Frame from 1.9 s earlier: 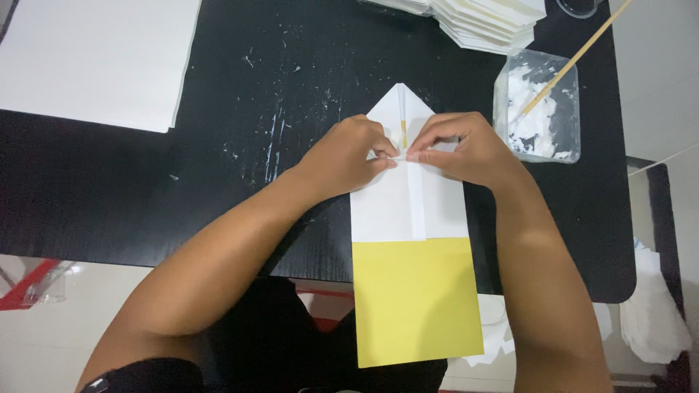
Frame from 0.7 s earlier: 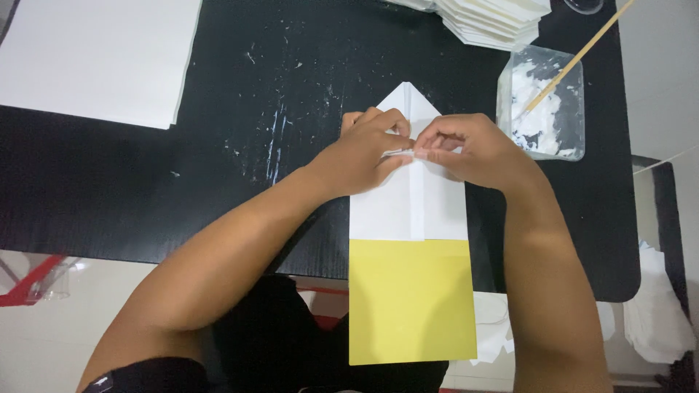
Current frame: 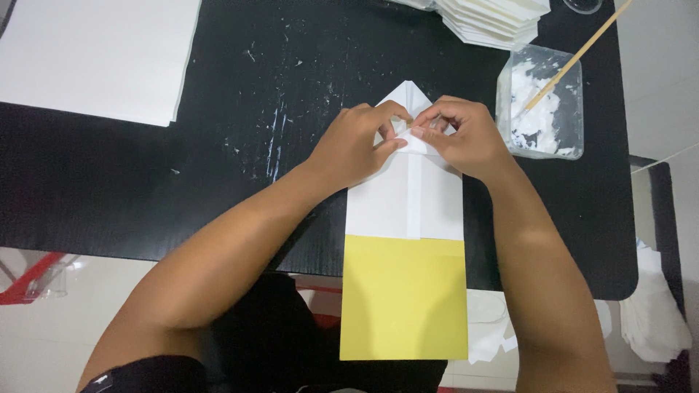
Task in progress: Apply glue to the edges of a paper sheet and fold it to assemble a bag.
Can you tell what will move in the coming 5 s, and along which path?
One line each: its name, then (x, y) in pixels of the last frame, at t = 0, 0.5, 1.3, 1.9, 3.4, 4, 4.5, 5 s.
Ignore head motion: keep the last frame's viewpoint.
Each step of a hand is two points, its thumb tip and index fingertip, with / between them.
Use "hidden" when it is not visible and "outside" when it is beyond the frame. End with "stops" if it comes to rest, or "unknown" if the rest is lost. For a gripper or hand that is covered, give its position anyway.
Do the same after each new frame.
white paper bag with yellow insert: (404, 225) (407, 223) (396, 211) (394, 208) (415, 210) (415, 229) (413, 233) (413, 234)
left hand: (403, 142)/(409, 123) (396, 142)/(399, 136) (405, 127)/(383, 81) (402, 127)/(381, 104) (410, 116)/(393, 88) (420, 95)/(411, 92) (418, 101)/(415, 94) (412, 107)/(424, 98)
right hand: (417, 129)/(412, 121) (430, 121)/(446, 105) (415, 122)/(446, 91) (412, 142)/(436, 67) (419, 123)/(443, 59) (407, 145)/(421, 73) (404, 147)/(414, 82) (402, 146)/(416, 79)

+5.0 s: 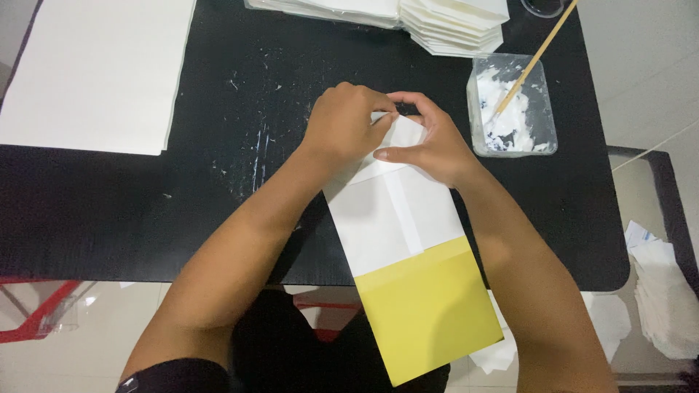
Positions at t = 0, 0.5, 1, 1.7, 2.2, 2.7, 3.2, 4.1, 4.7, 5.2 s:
left hand: (387, 120)/(397, 110) (368, 117)/(370, 112) (381, 124)/(397, 109) (387, 137)/(400, 135) (384, 136)/(381, 101) (381, 138)/(377, 99) (384, 137)/(386, 102) (379, 120)/(395, 112) (380, 134)/(379, 89) (378, 131)/(378, 86)
right hand: (380, 156)/(388, 94) (386, 148)/(397, 87) (386, 150)/(396, 92) (388, 149)/(400, 86) (390, 132)/(406, 81) (397, 129)/(402, 84) (399, 126)/(399, 88) (408, 112)/(403, 76) (414, 99)/(405, 80) (386, 126)/(400, 79)

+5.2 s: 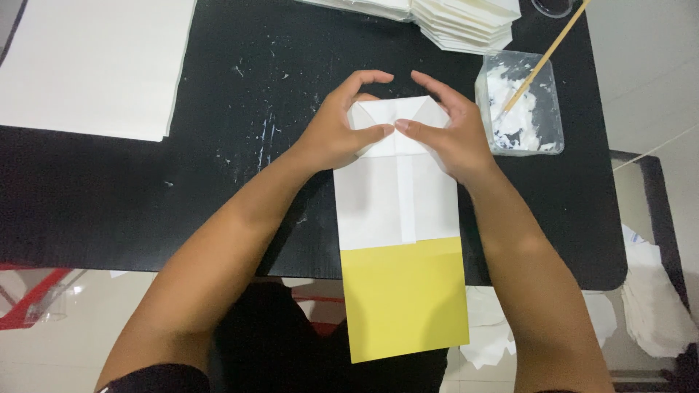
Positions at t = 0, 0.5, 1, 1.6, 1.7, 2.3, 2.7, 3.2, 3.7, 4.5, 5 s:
long wooden glue brush: (544, 59) (544, 59) (544, 59) (544, 59) (544, 59) (544, 59) (544, 59) (546, 69) (541, 68) (568, 64) (570, 64)
clear plastic glue tub: (520, 103) (520, 103) (520, 103) (520, 103) (520, 103) (520, 103) (518, 104) (513, 102) (510, 102) (504, 99) (504, 99)
left hand: (390, 128)/(391, 82) (364, 88)/(385, 81) (389, 127)/(387, 82) (387, 129)/(382, 74) (386, 136)/(386, 75) (365, 163)/(370, 139) (376, 149)/(382, 124) (391, 142)/(389, 124) (388, 147)/(392, 134) (385, 153)/(386, 141) (385, 153)/(385, 138)
right hand: (397, 122)/(412, 75) (395, 122)/(414, 69) (411, 110)/(415, 71) (396, 120)/(407, 80) (397, 119)/(408, 79) (559, 57)/(553, 47) (588, 66)/(549, 52) (562, 68)/(545, 57) (573, 67)/(557, 55) (584, 56)/(621, 39) (579, 56)/(611, 44)

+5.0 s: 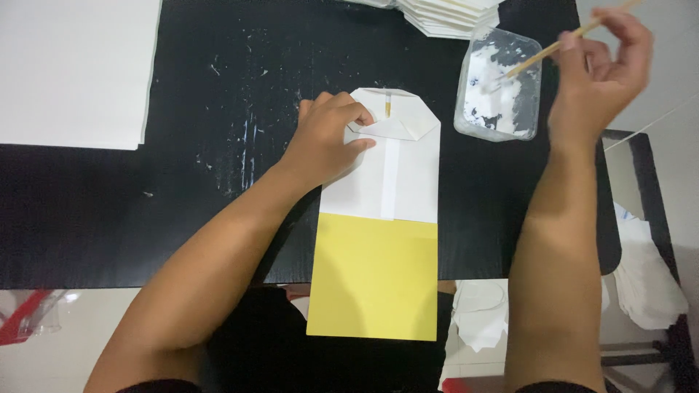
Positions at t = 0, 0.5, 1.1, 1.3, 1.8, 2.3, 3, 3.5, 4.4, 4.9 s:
long wooden glue brush: (560, 45) (594, 41) (475, 66) (467, 71) (457, 73) (458, 76) (460, 81) (465, 86) (466, 86) (460, 90)
left hand: (372, 145)/(370, 130) (366, 153)/(377, 132) (335, 153)/(350, 148) (339, 152)/(336, 154) (341, 152)/(333, 156) (339, 154)/(344, 144) stops
right hand: (568, 35)/(602, 20) (601, 37)/(661, 29) (464, 77)/(507, 42) (454, 82)/(497, 50) (436, 90)/(474, 56) (436, 93)/(473, 60) (438, 99)/(473, 62) (445, 104)/(476, 70) (445, 111)/(469, 72) (465, 98)/(482, 59)

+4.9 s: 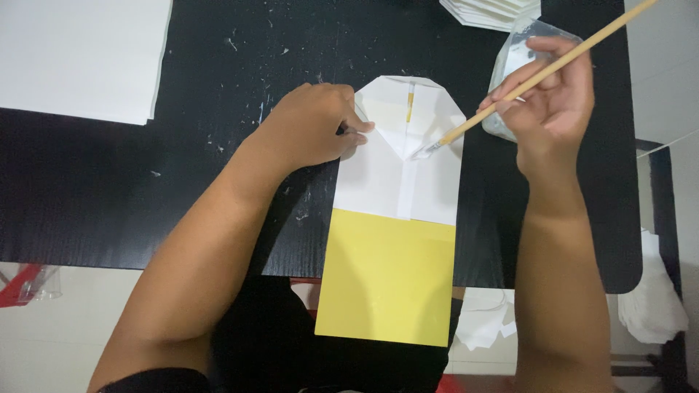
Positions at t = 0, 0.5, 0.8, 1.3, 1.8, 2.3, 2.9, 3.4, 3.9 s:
long wooden glue brush: (537, 79) (530, 72) (519, 73) (555, 68) (528, 73) (550, 68) (543, 69) (549, 68) (600, 53)
left hand: (358, 140)/(368, 128) (358, 140)/(368, 127) (359, 138)/(368, 129) (358, 141)/(368, 126) (390, 156)/(402, 122) (401, 152)/(415, 138) (400, 153)/(410, 140) (401, 152)/(411, 138) (400, 147)/(409, 137)
right hand: (507, 90)/(531, 49) (508, 78)/(543, 37) (494, 81)/(522, 41) (535, 70)/(577, 26) (503, 77)/(539, 37) (534, 71)/(570, 31) (522, 69)/(557, 33) (527, 67)/(566, 28) (604, 47)/outside

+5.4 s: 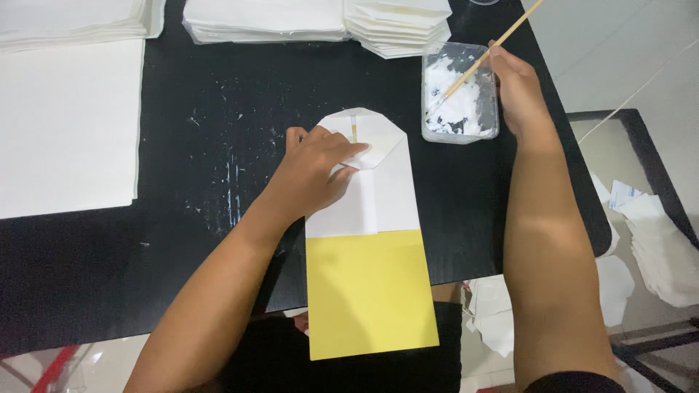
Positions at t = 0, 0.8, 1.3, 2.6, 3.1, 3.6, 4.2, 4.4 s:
left hand: (348, 170)/(365, 150) (342, 159)/(347, 138) (339, 153)/(342, 144) (343, 172)/(337, 142) (334, 163)/(315, 108) (320, 147)/(279, 86) (330, 155)/(299, 106) (346, 176)/(337, 144)
right hand: (495, 50)/(486, 44) (362, 172)/(353, 111) (366, 161)/(365, 125) (356, 158)/(345, 139) (360, 153)/(355, 120) (358, 152)/(351, 108) (358, 156)/(348, 128) (359, 158)/(349, 145)

